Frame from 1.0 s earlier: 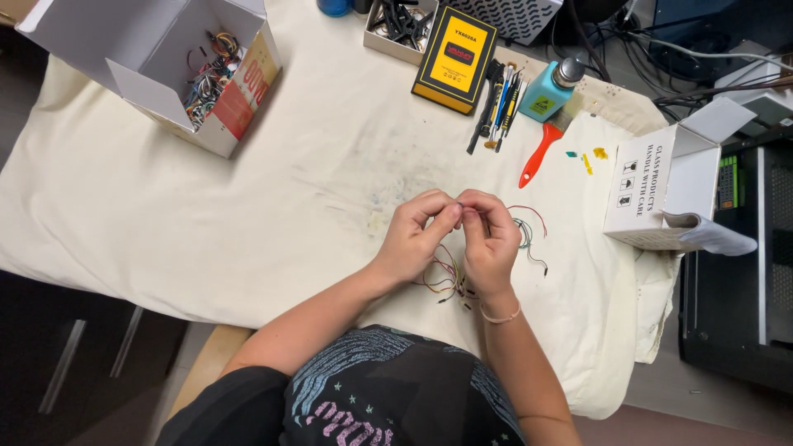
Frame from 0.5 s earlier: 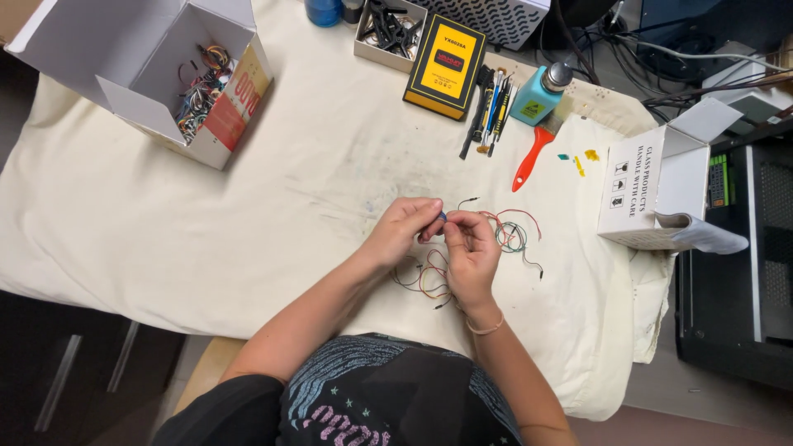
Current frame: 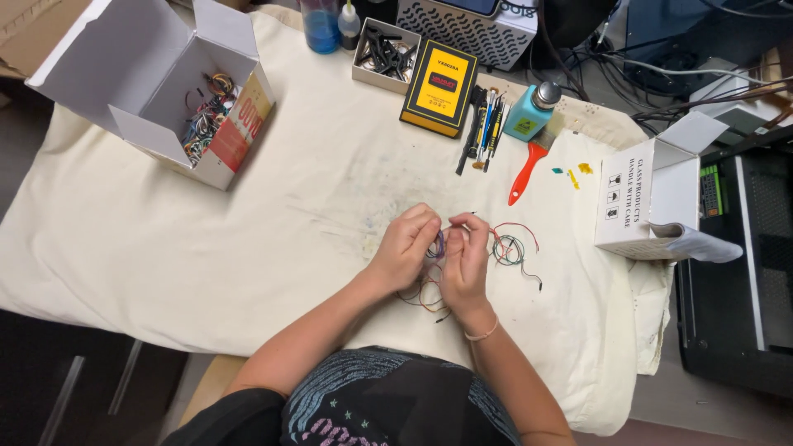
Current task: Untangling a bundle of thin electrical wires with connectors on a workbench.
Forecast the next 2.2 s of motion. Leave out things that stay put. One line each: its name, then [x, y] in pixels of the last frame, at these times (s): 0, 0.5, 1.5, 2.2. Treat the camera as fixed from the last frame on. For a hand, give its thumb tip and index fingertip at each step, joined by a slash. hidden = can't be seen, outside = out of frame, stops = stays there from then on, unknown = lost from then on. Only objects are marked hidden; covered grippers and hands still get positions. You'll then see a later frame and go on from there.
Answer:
coiled blue and purple wires: [437, 243] [440, 236] [444, 228] [443, 223]
left hand: [439, 218]/[433, 246] [436, 229]/[425, 247] [436, 218]/[441, 218] [440, 215]/[442, 214]
right hand: [459, 229]/[454, 220] [467, 207]/[465, 196] [463, 212]/[455, 212] [455, 224]/[455, 211]

